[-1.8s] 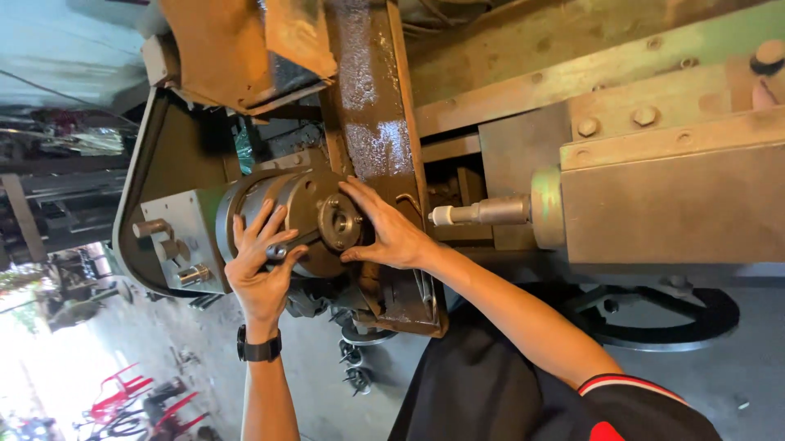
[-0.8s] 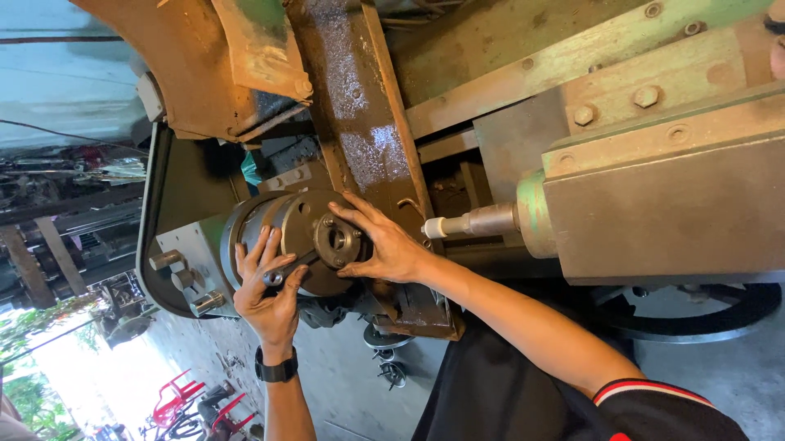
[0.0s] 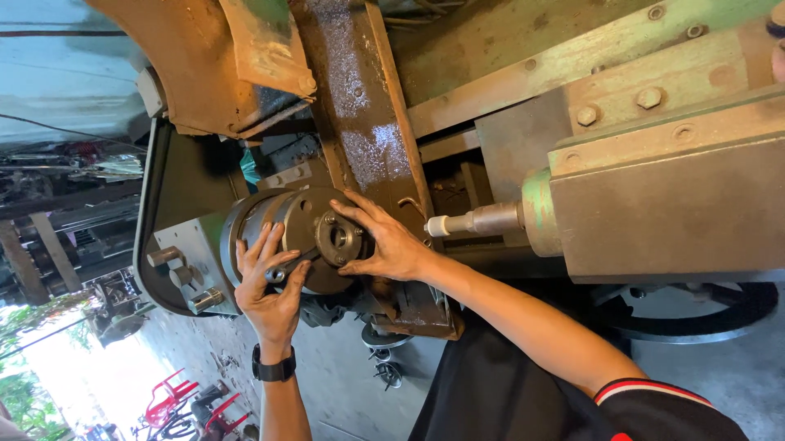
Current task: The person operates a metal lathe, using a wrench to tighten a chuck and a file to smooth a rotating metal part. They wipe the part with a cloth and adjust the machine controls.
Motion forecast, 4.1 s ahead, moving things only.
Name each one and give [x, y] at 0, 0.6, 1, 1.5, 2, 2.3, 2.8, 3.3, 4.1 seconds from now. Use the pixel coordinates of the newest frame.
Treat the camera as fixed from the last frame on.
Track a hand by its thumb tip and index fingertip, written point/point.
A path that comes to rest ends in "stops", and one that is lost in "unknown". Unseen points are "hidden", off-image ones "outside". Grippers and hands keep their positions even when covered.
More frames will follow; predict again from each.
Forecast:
flanged metal ring workpiece: [339, 238] [341, 246] [360, 242] [362, 243] [324, 231] [322, 231] [324, 227] [325, 210] hidden
left hand: [305, 262]/[296, 251] [333, 215]/[327, 205] [346, 203]/[344, 193] [350, 204]/[344, 197] [359, 259]/[350, 240] [353, 263]/[342, 242] [356, 254]/[345, 225] [357, 256]/[347, 213] [343, 272]/[332, 236]
right hand: [343, 277]/[332, 202] [348, 267]/[344, 197] [353, 261]/[350, 201] [359, 253]/[354, 206] [356, 251]/[345, 194] [356, 262]/[344, 195] [356, 255]/[345, 200] [374, 225]/[369, 202] [400, 235]/[396, 226]

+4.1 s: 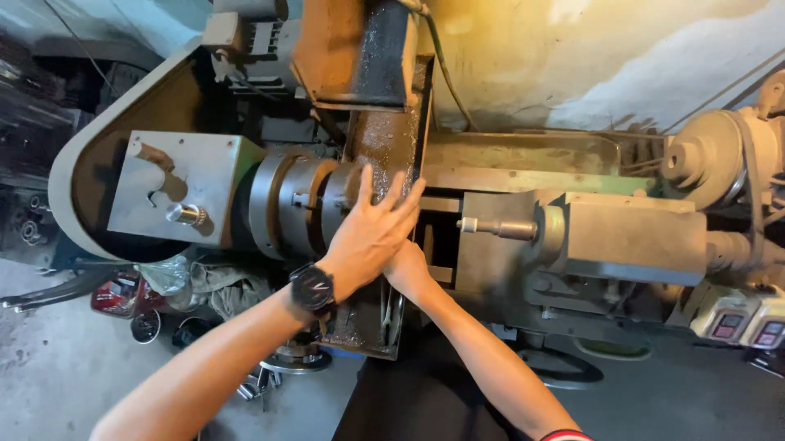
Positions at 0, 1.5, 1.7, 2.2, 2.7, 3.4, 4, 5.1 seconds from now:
round steel lathe chuck: [300, 208] [321, 216] [317, 214] [305, 215] [305, 226] [314, 216] [306, 218] [305, 209]
small steel wrench: hidden [388, 228] [385, 229] [393, 234] [392, 236] [392, 232] [401, 231] [410, 238]
left hand: [391, 232]/[401, 199] [298, 173]/[280, 167] [293, 172]/[276, 166] [282, 210]/[259, 190] [284, 212]/[257, 187] [287, 193]/[270, 175] [283, 233]/[250, 214] [280, 200]/[257, 181]
right hand: [383, 254]/[381, 247] [390, 259]/[383, 220] [381, 261]/[380, 225] [386, 260]/[388, 240] [395, 257]/[394, 228] [387, 258]/[389, 235] [398, 251]/[401, 233] [403, 269]/[415, 247]

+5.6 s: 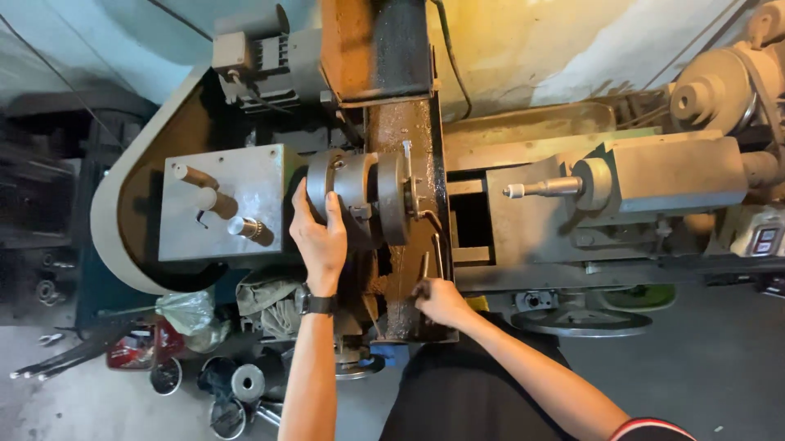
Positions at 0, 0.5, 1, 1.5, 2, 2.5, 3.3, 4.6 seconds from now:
round steel lathe chuck: [358, 198] [333, 205] [318, 210] [368, 195] [339, 203] [333, 202] [340, 200] [348, 199]
straight metal rod: [423, 274] [451, 245] [479, 235] [509, 208] [476, 88] [413, 79] [418, 87] [525, 78]
left hand: [329, 193]/[302, 176] [321, 149]/[298, 156] [343, 296]/[325, 284] [327, 169]/[309, 151] [321, 146]/[307, 137] [323, 139]/[304, 146] [326, 138]/[304, 142] [301, 189]/[286, 177]
right hand: [423, 300]/[421, 280] [433, 262]/[432, 252] [450, 256]/[449, 254] [468, 220]/[466, 222] [424, 98]/[426, 110] [374, 111]/[387, 121] [380, 120]/[390, 126] [464, 91]/[457, 110]

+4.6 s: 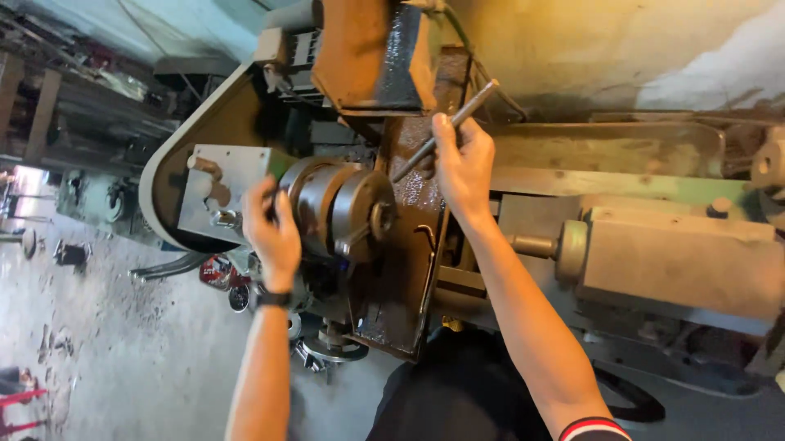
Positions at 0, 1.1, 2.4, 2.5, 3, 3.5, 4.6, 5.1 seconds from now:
straight metal rod: [446, 130] [435, 143] [452, 135] [456, 133] [465, 134] [386, 129] [395, 113] [421, 126]
left hand: [283, 197]/[272, 185] [311, 162]/[308, 158] [328, 270]/[312, 257] [328, 275]/[313, 262] [305, 239]/[285, 227] [295, 196]/[279, 177] [307, 165]/[292, 161] [325, 272]/[314, 258]
right hand: [440, 116]/[435, 136] [426, 129]/[426, 146] [435, 118]/[433, 134] [441, 119]/[436, 134] [448, 120]/[443, 134] [372, 127]/[385, 136] [383, 99]/[389, 115] [406, 113]/[409, 129]

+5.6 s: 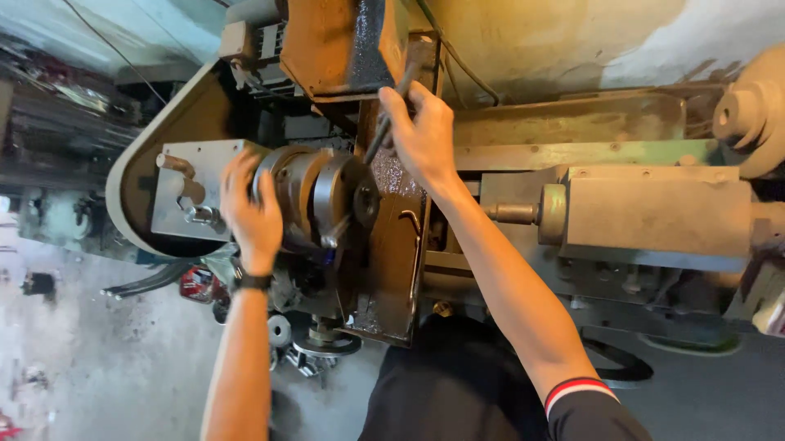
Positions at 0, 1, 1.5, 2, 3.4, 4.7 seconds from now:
round steel lathe chuck: [309, 200] [329, 202] [335, 205] [339, 203] [289, 204] [305, 195]
straight metal rod: [392, 108] [413, 291] stops
small steel wrench: hidden hidden [409, 263] [399, 218] [403, 222] [408, 218]
left hand: [264, 175]/[254, 161] [293, 153]/[282, 166] [295, 155]/[285, 165] [292, 158]/[280, 157] [261, 219]/[237, 202] [281, 214]/[252, 201]
right hand: [384, 96]/[384, 108] [421, 232]/[426, 234] [417, 247]/[417, 244] [399, 217]/[401, 207] [402, 219]/[403, 210] [404, 216]/[407, 209]

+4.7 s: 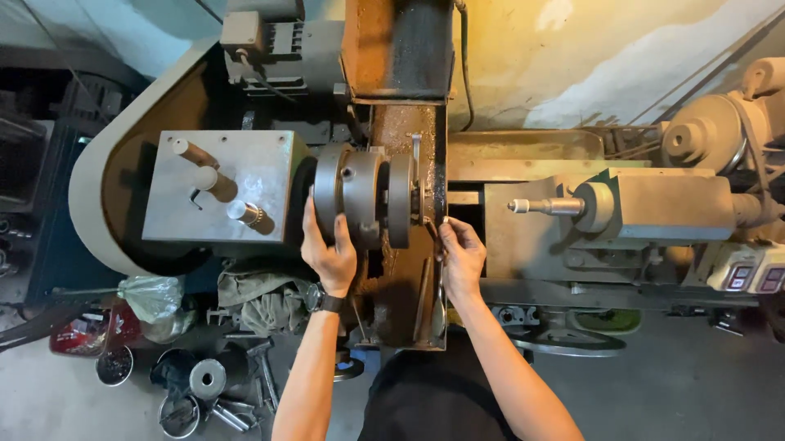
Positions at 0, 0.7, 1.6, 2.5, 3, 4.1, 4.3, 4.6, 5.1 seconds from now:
small steel wrench: [442, 230] [428, 232] [419, 296] stops
grey-beige cloth rag: [260, 298] [260, 298] [260, 298] [199, 351] [217, 311] hidden hidden hidden hidden
left hand: [339, 215]/[310, 198] [343, 193]/[317, 173] [295, 293]/[257, 285] [213, 357]/[216, 331] [259, 321]/[242, 311] [613, 384]/[623, 358] [645, 388]/[653, 365] [631, 386]/[633, 360] [580, 382]/[578, 359]
right hand: [445, 227]/[445, 221] [429, 233]/[428, 226] [431, 298]/[436, 278] [247, 387]/[242, 370] [275, 324]/[271, 312] [652, 309]/[706, 303] [664, 307]/[709, 296] [644, 297]/[654, 287] [638, 278]/[642, 270]

